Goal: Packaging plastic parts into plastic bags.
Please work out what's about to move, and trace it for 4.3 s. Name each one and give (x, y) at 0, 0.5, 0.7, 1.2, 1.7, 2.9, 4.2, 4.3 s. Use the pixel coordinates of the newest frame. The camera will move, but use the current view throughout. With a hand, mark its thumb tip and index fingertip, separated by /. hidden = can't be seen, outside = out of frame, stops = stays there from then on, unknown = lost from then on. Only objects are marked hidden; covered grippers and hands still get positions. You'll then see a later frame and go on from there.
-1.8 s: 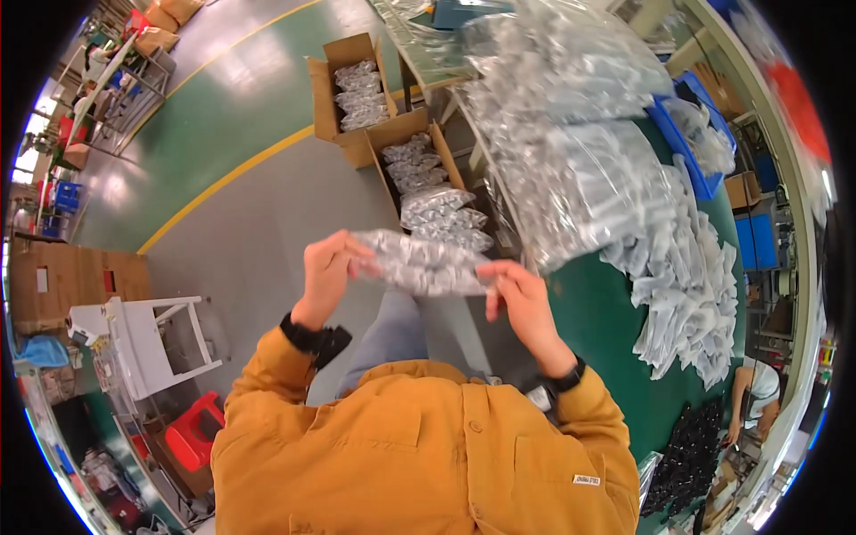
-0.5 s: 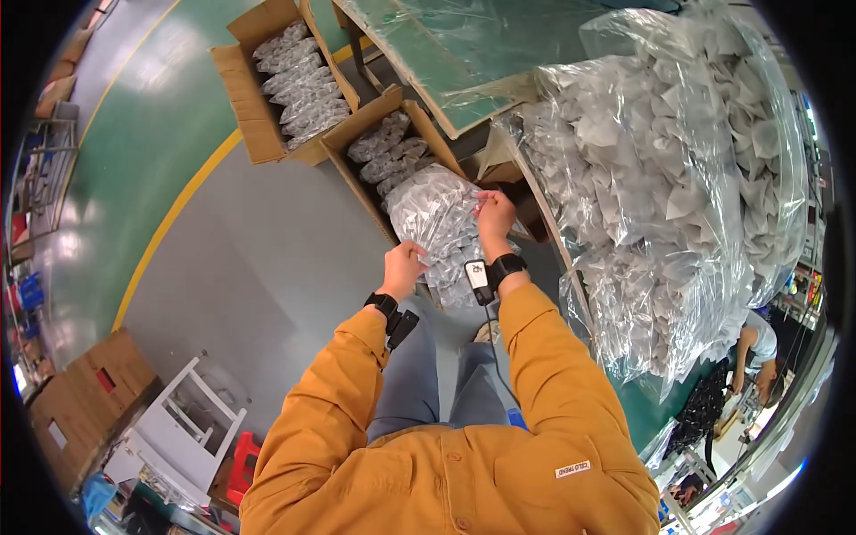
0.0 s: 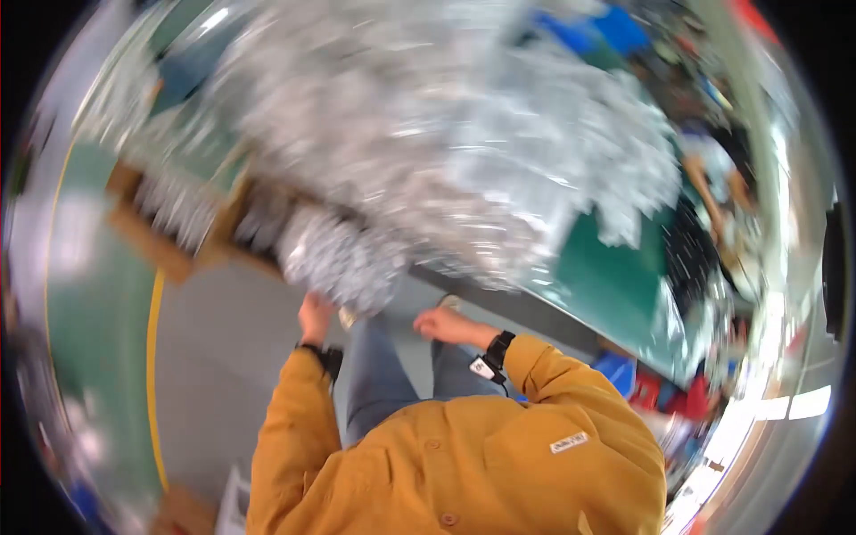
clear plastic bag: hidden (670, 318) (662, 311) (648, 320) (625, 308) (653, 300) (679, 294) (679, 294)
left hand: (322, 302)/(319, 297) (468, 328)/(463, 330) (556, 323)/(549, 324) (617, 289)/(610, 286) (595, 274)/(592, 276) (643, 275)/(642, 280) (593, 298)/(608, 259) (591, 300)/(605, 261)
right hand: (421, 317)/(417, 319) (644, 325)/(647, 324) (639, 321)/(644, 321) (625, 317)/(626, 314) (631, 317)/(631, 319) (650, 307)/(650, 312) (674, 185)/(670, 177) (669, 179)/(665, 171)

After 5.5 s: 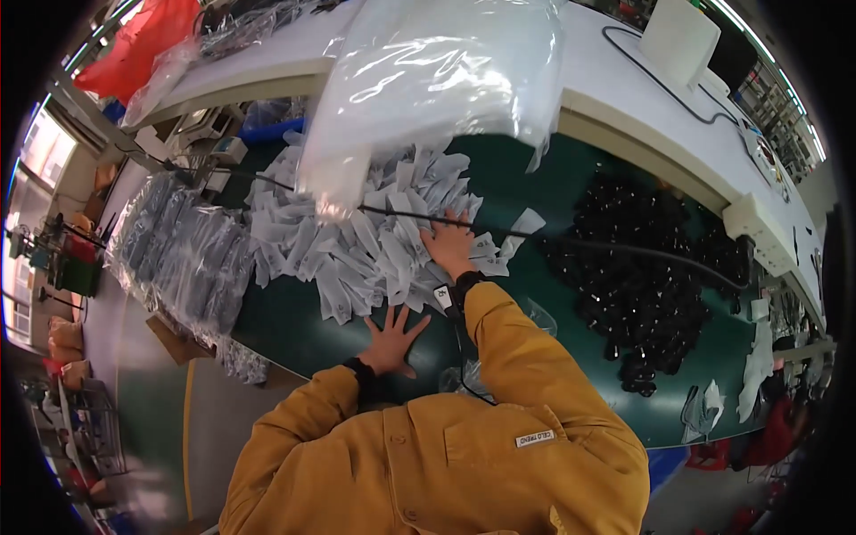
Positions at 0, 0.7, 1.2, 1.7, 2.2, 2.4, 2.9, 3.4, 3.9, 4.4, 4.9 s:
stack of white sleeved parts: hidden hidden (409, 359) (418, 383) (438, 388) (442, 398) (430, 396) (419, 374) (421, 382) (404, 370) (411, 374)
white sleeved part: hidden hidden (432, 309) (455, 324) (447, 342) (405, 361) (411, 336) hidden hidden hidden hidden
white sleeved part: hidden hidden hidden hidden hidden hidden (395, 309) (395, 309) (375, 330) (388, 337) (383, 338)
left hand: (411, 377)/(427, 320) (389, 367)/(395, 350) (389, 375)/(395, 348) (396, 389)/(405, 376) (417, 400)/(421, 386) (420, 407)/(424, 395) (407, 403)/(411, 393) (404, 387)/(406, 376) (403, 395)/(410, 386) (392, 387)/(398, 374) (393, 389)/(397, 370)
right hand: (422, 233)/(436, 216) (434, 330)/(443, 326) (438, 337)/(440, 331) (467, 343)/(475, 339) (462, 336)/(462, 332) (439, 357)/(432, 354) (439, 354)/(439, 342) (434, 346)/(424, 337) (390, 334)/(374, 324) (412, 366)/(405, 344) (415, 349)/(406, 335)

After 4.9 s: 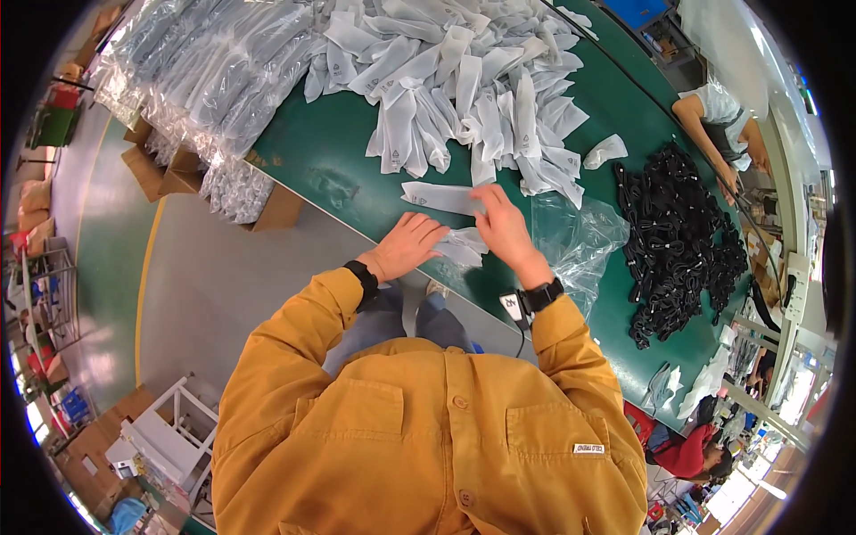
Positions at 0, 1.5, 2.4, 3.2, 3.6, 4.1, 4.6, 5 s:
clear plastic bag: (576, 243) (576, 243) (576, 243) (576, 243) (579, 257) (577, 274) (590, 281) (603, 280)
stack of white sleeved parts: (459, 246) (474, 247) (475, 246) (466, 254) (557, 312) (583, 256) (595, 256) (620, 271)
left hand: (431, 259)/(446, 239) (447, 265)/(469, 233) (445, 267)/(470, 228) (448, 221)/(455, 209) (539, 280)/(554, 270) (569, 348)/(587, 353) (586, 364)/(600, 362) (587, 347)/(608, 333)
right hand: (476, 221)/(472, 203) (489, 186)/(496, 178) (506, 227)/(503, 220) (458, 286)/(481, 238) (539, 330)/(574, 304) (557, 262)/(594, 260) (571, 266)/(608, 257) (594, 272)/(629, 278)

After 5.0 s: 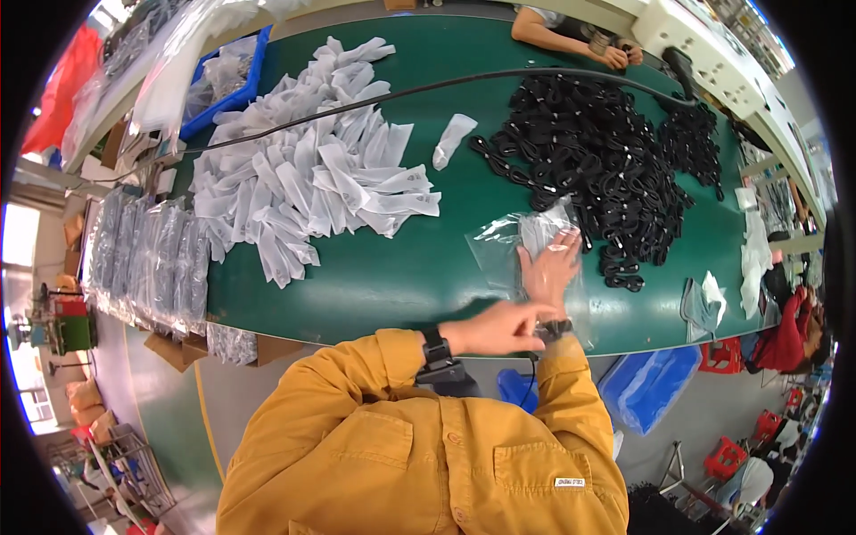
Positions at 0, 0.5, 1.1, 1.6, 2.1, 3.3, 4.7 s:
clear plastic bag: (532, 254) (519, 267) stops
stack of white sleeved parts: (546, 233) (540, 252) stops
stack of white sleeved parts: hidden (418, 225) (405, 287) (397, 312) (375, 339) (385, 318) (393, 316)
white sleeved part: hidden hidden (363, 271) (363, 271) (348, 287) hidden hidden
left hand: (532, 337)/(549, 309) (441, 259)/(447, 230) (361, 317)/(378, 312) (391, 336)/(386, 314) (366, 356)/(358, 343) (365, 330)/(373, 309) (377, 338)/(376, 300)
right hand: (528, 250)/(569, 231) (599, 353)/(606, 347) (434, 271)/(424, 258) (405, 291)/(402, 287) (372, 271)/(366, 266) (402, 305)/(394, 293) (374, 200)/(348, 197)

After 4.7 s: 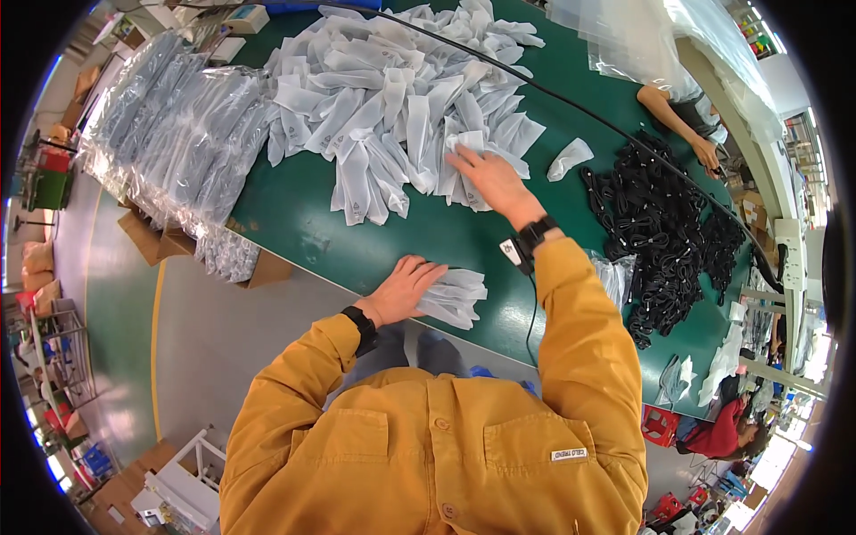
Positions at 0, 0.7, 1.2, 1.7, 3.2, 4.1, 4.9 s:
clear plastic bag: (611, 281) (611, 281) (611, 281) (611, 281) (600, 325) (588, 294) (584, 274)
stack of white sleeved parts: (452, 296) (461, 283) (458, 279) (447, 270) (569, 299) (572, 266) (571, 254)
left hand: (423, 311)/(444, 275) (437, 300)/(456, 267) (440, 298)/(457, 262) (435, 245)/(441, 239) (555, 353)/(559, 351) (563, 338)/(561, 332) (413, 230)/(402, 214)
right hand: (484, 178)/(461, 163) (477, 272)/(477, 257) (445, 304)/(458, 253) (435, 290)/(451, 246) (535, 299)/(563, 291) (566, 278)/(592, 264) (581, 323)/(588, 322)

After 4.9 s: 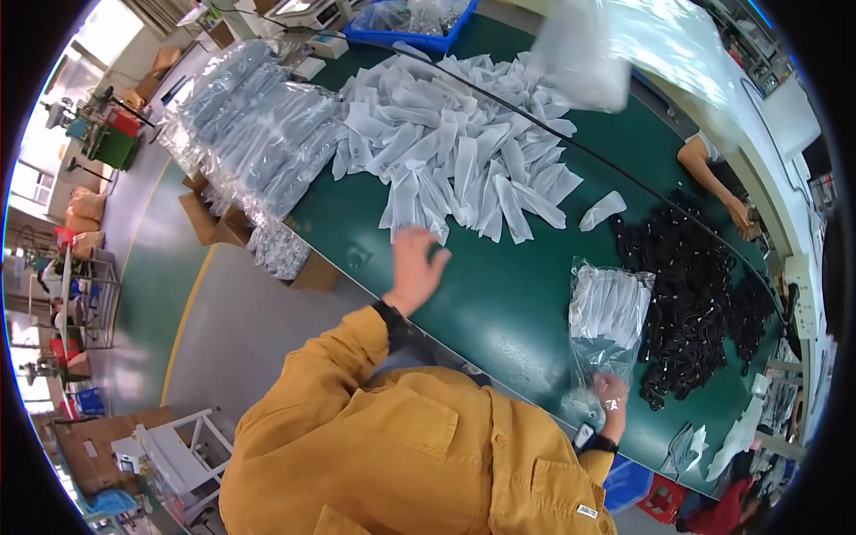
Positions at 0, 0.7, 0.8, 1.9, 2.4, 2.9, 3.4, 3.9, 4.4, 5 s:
clear plastic bag: (606, 325) (587, 307) stops
white sleeved part: hidden (445, 224) (445, 224) (445, 224) (450, 224) (432, 263) hidden hidden hidden hidden
white sleeved part: hidden hidden hidden (426, 252) (426, 252) (426, 252) (438, 252) (433, 260) (449, 264) hidden
left hand: (447, 257)/(439, 241) (428, 270)/(455, 250) (430, 271)/(456, 249) (440, 325)/(444, 310) (443, 331)/(454, 312) (447, 330)/(453, 305) (444, 329)/(449, 295) stops
right hand: (598, 376)/(606, 376) (486, 255)/(490, 250) (485, 261)/(491, 257) (472, 279)/(479, 271) (477, 264)/(474, 250) (480, 262)/(473, 254) (459, 241)/(453, 230) (454, 243)/(461, 242) (479, 261)/(485, 253) (474, 288)/(469, 279)

